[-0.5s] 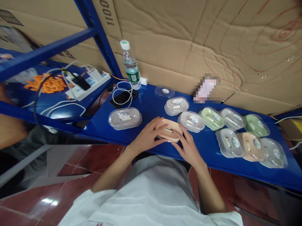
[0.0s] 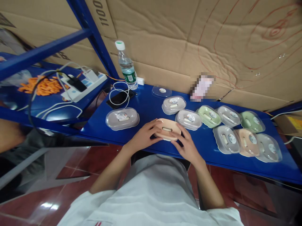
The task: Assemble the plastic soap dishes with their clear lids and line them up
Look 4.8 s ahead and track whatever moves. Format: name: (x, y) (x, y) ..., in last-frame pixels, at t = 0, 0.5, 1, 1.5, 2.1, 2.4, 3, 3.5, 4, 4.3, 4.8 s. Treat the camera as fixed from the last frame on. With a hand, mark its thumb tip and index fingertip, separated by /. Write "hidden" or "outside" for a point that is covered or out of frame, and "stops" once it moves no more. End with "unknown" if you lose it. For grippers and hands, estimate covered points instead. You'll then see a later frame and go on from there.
peach soap dish: (168, 129) (168, 130) (165, 131) (166, 130) (165, 129) (165, 129) (165, 130) (165, 130) (153, 103) (154, 96) (154, 96)
clear lid with sticker: (162, 91) (162, 91) (164, 93) (157, 105) (155, 111) (165, 125) (165, 128) (165, 128) (154, 101) (155, 94) (155, 94)
grey lidded soap dish: (122, 119) (122, 119) (122, 119) (122, 119) (122, 119) (122, 119) (122, 119) (122, 119) (122, 119) (123, 113) (136, 113)
left hand: (161, 138)/(162, 131) (161, 139)/(162, 133) (160, 101)/(165, 89) (156, 108)/(158, 105) (149, 120)/(151, 112) (152, 132)/(158, 128) (158, 137)/(161, 133) (158, 139)/(162, 134) (156, 116)/(153, 104) (128, 120)/(123, 111) (140, 120)/(140, 114)
right hand: (173, 141)/(170, 133) (172, 142)/(169, 134) (172, 141)/(171, 131) (173, 141)/(170, 131) (172, 141)/(170, 131) (173, 141)/(177, 125) (173, 141)/(175, 125) (173, 141)/(175, 125) (171, 142)/(169, 131) (171, 142)/(168, 134) (171, 142)/(168, 134)

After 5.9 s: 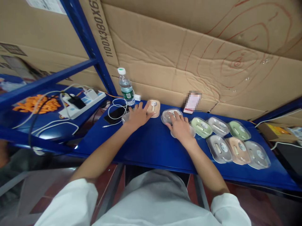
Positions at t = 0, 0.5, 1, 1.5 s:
grey lidded soap dish: (130, 117) (131, 115) (136, 115) (136, 115)
grey lidded soap dish: (171, 116) (167, 116) stops
grey soap dish: (186, 131) (186, 131) (178, 134) (170, 143)
clear lid with sticker: (188, 129) (188, 129) (179, 132) (178, 131)
left hand: (152, 113)/(148, 103) (155, 116)/(152, 105) (164, 142)/(170, 132) (152, 139)/(154, 127)
right hand: (167, 123)/(169, 114) (168, 126)/(164, 116) (176, 145)/(175, 130) (179, 141)/(177, 131)

